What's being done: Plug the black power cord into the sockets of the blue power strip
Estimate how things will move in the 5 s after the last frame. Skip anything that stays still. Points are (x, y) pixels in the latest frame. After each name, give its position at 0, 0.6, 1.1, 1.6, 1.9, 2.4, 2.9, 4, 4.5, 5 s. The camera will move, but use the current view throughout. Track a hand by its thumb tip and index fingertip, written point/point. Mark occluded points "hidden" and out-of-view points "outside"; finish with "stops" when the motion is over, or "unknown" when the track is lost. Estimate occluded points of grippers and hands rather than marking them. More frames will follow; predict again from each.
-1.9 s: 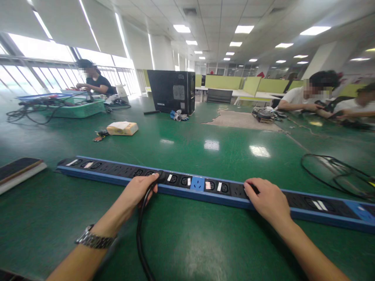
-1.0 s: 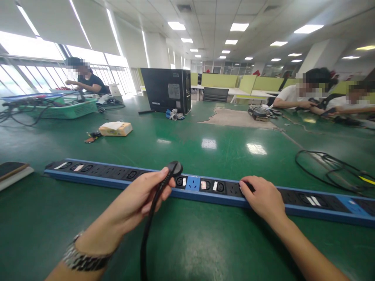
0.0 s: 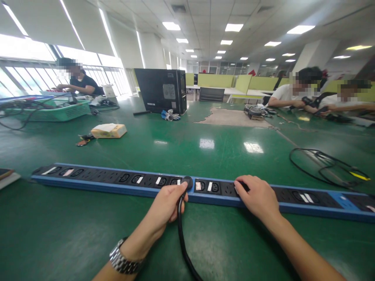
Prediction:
black power cord with plug: (187, 183) (187, 185) (188, 183) (226, 188) (235, 190) (231, 188) (229, 187) (290, 193) (288, 194) (287, 194)
left hand: (189, 180)/(188, 199) (190, 182)/(190, 204) (192, 187)/(193, 200) (234, 197)/(228, 205) (253, 223)/(237, 211) (219, 200)/(213, 180) stops
right hand: (238, 182)/(237, 183) (238, 182)/(237, 183) (236, 181)/(236, 184) (237, 193)/(231, 185) (234, 190)/(232, 183) (235, 187)/(229, 182) (227, 188)/(225, 185) (295, 188)/(288, 183) (289, 191)/(287, 186) (288, 192)/(283, 189)

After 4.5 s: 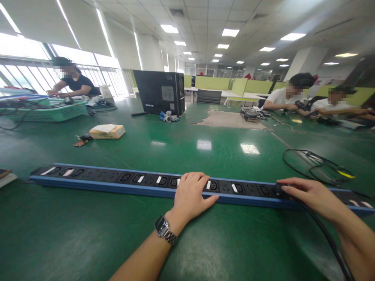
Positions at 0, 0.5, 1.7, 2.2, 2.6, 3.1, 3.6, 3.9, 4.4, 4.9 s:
black power cord with plug: (279, 190) (279, 190) hidden hidden (337, 190) (333, 190) (327, 191) stops

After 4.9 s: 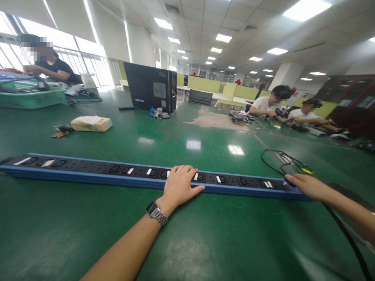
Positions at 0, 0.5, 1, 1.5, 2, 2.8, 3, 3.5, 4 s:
black power cord with plug: (291, 182) (284, 182) (284, 183) (282, 183) (283, 184) (284, 184) (283, 184) (301, 162) (256, 182)
right hand: (288, 173)/(293, 184) (279, 175)/(288, 184) (280, 174)/(287, 183) (278, 173)/(287, 182) (279, 178)/(288, 186) (279, 176)/(285, 183) (279, 177)/(286, 184) (296, 159)/(302, 168) (252, 172)/(263, 184)

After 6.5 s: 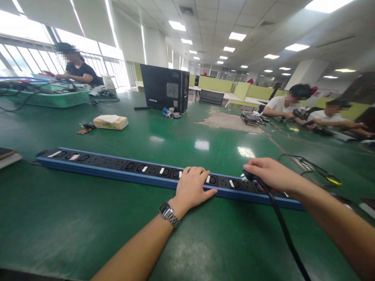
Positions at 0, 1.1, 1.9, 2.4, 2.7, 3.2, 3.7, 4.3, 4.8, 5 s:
black power cord with plug: (250, 174) (223, 181) (220, 182) (225, 183) (225, 181) (195, 145) (187, 172) (188, 175) (188, 174) (193, 160)
left hand: (216, 190)/(211, 174) (215, 191)/(211, 175) (214, 184)/(212, 177) (237, 195)/(237, 202) (232, 184)/(235, 195) (196, 151)/(202, 161) (187, 174)/(190, 185) (190, 177)/(191, 191) (188, 176)/(189, 190) (192, 164)/(196, 183)
right hand: (243, 166)/(245, 176) (221, 171)/(225, 176) (218, 172)/(225, 180) (227, 169)/(229, 178) (226, 166)/(229, 177) (227, 165)/(228, 175) (226, 166)/(227, 175) stops

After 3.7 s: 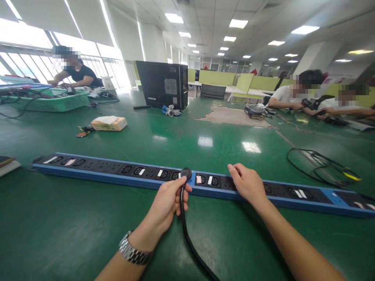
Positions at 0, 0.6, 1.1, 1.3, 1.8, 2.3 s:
black power cord with plug: (186, 174) (188, 178) (188, 177) (190, 162) (117, 144) (145, 169)
left hand: (187, 177)/(190, 189) (190, 179)/(192, 195) (188, 179)/(190, 194) (190, 167)/(195, 189) (108, 151)/(108, 165) (143, 170)/(137, 188)

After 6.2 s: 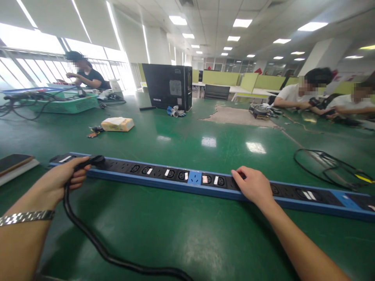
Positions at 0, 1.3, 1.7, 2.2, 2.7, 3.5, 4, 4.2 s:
black power cord with plug: (97, 161) (158, 171) (157, 171) (154, 158) (195, 176) (195, 176) (196, 176) (202, 165)
left hand: (88, 155)/(81, 166) (157, 168)/(149, 186) (155, 170)/(152, 186) (153, 161)/(156, 172) (198, 178)/(198, 191) (198, 175)/(198, 190) (198, 175)/(198, 189) (205, 169)/(205, 182)

